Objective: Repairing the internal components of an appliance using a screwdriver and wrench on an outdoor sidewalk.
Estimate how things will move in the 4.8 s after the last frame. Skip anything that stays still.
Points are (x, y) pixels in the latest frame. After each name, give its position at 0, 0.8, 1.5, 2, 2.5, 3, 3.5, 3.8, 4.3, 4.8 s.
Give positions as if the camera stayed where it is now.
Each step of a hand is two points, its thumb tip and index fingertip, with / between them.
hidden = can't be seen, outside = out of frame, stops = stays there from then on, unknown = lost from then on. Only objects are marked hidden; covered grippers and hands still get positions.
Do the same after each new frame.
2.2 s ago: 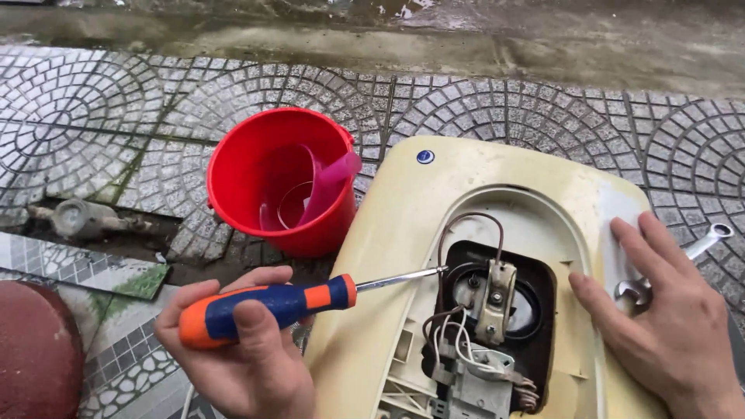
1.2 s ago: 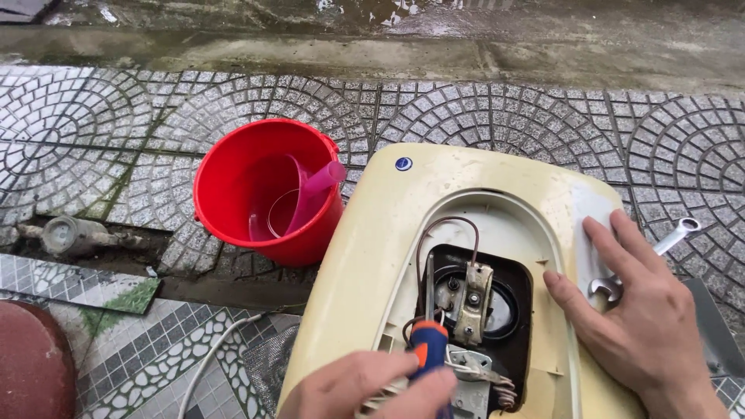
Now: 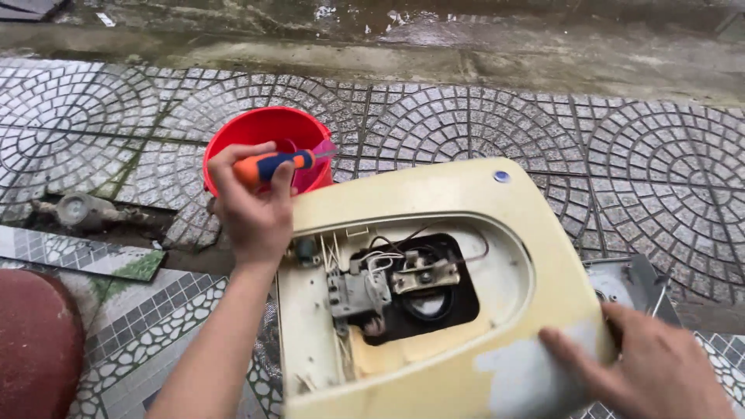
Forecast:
orange and blue screwdriver: (283, 164) (307, 123) (298, 143) (294, 142) (339, 109) (352, 93) (328, 115) (342, 124) (337, 198) (340, 196)
cream water heater: (436, 297) (427, 269) (437, 278) (456, 276) (486, 273) (480, 262) (436, 264) (440, 263) (477, 332) (474, 352)
left hand: (287, 164)/(253, 153) (321, 122)/(297, 108) (289, 127)/(266, 132) (282, 123)/(264, 136) (327, 90)/(306, 102) (341, 71)/(320, 83) (309, 99)/(300, 107) (331, 102)/(321, 123) (300, 167)/(306, 195) (305, 204)/(308, 225)
right hand: (549, 333)/(587, 319) (547, 248)/(553, 228) (567, 281)/(574, 258) (580, 276)/(584, 253) (627, 276)/(615, 257) (618, 291)/(608, 271) (561, 164)/(539, 187) (509, 141)/(522, 172) (607, 249)/(612, 252) (602, 269)/(599, 267)

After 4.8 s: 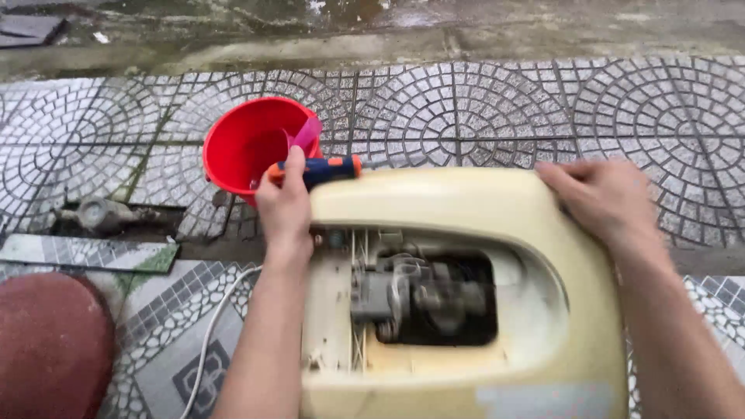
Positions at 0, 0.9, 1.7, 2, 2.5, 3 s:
orange and blue screwdriver: (324, 170) (315, 172) (310, 173) (291, 176) (168, 200) (304, 225)
silver wrench: hidden (556, 160) (477, 192) (473, 182) stops
cream water heater: (460, 303) (451, 287) (461, 277) (459, 268) stops
left hand: (292, 179)/(298, 199) (297, 156)/(290, 177) (288, 163)/(288, 171) (263, 170)/(272, 183) (167, 167)/(169, 171) (326, 243)/(314, 226)
right hand: (561, 211)/(563, 211) (498, 185)/(510, 161) (464, 254)/(450, 253) (461, 255)/(448, 242) (466, 289)/(452, 247) (466, 284)/(455, 250)

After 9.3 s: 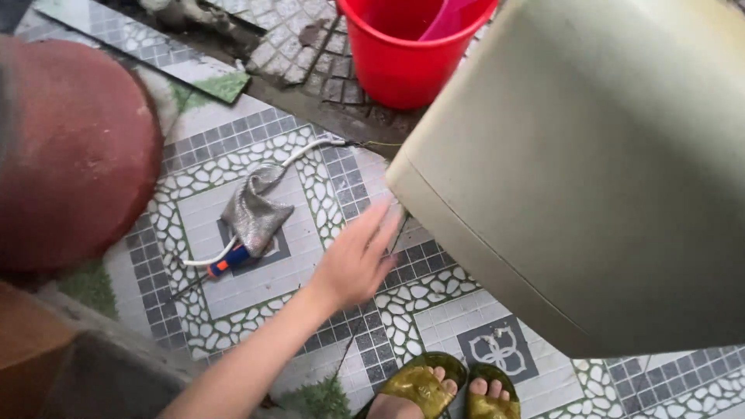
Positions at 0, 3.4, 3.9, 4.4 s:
cream water heater: (588, 169) hidden (653, 267) outside
right hand: (461, 399)/(481, 379) outside/(641, 391) (557, 364)/(538, 347) outside

